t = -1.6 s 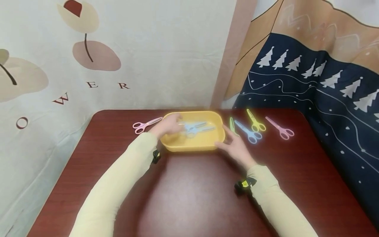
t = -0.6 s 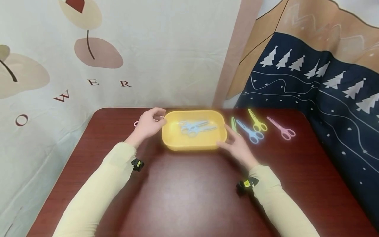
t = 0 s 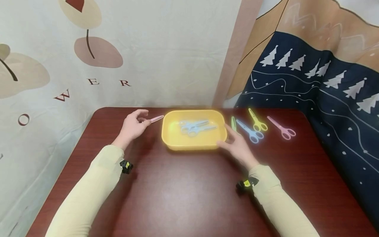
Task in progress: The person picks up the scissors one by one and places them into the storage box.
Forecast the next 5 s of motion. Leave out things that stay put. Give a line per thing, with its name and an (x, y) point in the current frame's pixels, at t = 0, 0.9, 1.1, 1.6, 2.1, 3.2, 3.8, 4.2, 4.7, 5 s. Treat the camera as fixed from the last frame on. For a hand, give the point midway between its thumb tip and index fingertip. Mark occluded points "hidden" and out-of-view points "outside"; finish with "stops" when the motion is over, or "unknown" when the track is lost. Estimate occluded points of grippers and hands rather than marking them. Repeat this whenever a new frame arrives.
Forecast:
pink scissors: (148, 122) (148, 122) (148, 122) (148, 122) (148, 122) (145, 123) (145, 123) (145, 122) (143, 119) (141, 117)
left hand: (143, 116) (134, 121) (134, 121) (133, 123) (133, 124) (131, 126) (130, 123) (131, 122) (129, 118) (127, 116)

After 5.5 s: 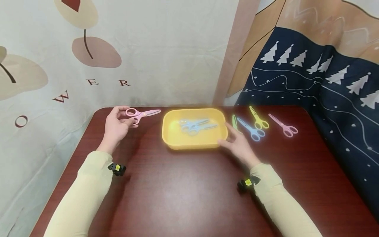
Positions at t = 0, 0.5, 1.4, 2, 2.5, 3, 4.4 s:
pink scissors: (141, 115) (144, 114) (156, 114) (163, 115) (169, 116) (175, 117) (189, 122)
left hand: (126, 114) (128, 112) (140, 112) (147, 113) (154, 114) (160, 115) (176, 117)

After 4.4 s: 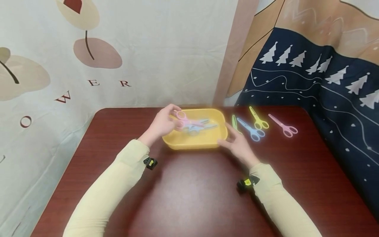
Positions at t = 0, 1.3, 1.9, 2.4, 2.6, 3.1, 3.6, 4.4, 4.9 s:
pink scissors: (188, 122) (194, 127) (196, 129) (199, 132) (200, 133) (200, 135) stops
left hand: (176, 117) (183, 123) (185, 124) (188, 127) (188, 128) (189, 132) (190, 133) (183, 127) (176, 125)

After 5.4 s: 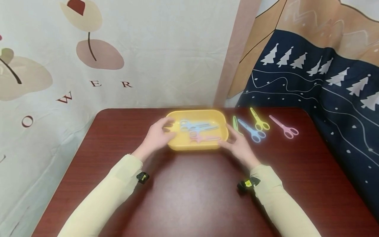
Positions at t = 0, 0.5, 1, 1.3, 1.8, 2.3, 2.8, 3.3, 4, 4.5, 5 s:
left hand: (169, 126) (163, 128) (162, 132) stops

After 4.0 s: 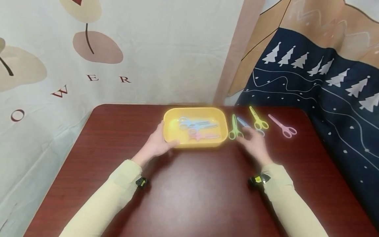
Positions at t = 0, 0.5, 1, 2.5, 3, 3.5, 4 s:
green scissors: (235, 128) (235, 128) (235, 128) (238, 127) (242, 124) stops
right hand: (235, 132) (231, 132) (230, 133) (234, 131) (237, 130) (238, 126) (238, 123)

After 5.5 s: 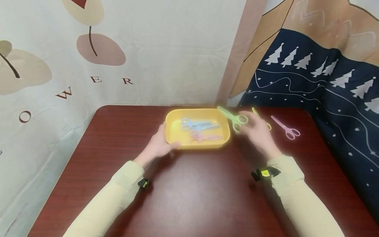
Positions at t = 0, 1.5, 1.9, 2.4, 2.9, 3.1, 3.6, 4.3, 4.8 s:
green scissors: (233, 118) (211, 120) (206, 122) (200, 123) (196, 126) (194, 128) (192, 132) (190, 138) (191, 138)
right hand: (232, 119) (213, 119) (209, 119) (202, 121) (198, 125) (196, 127) (194, 129) (191, 133) (193, 132)

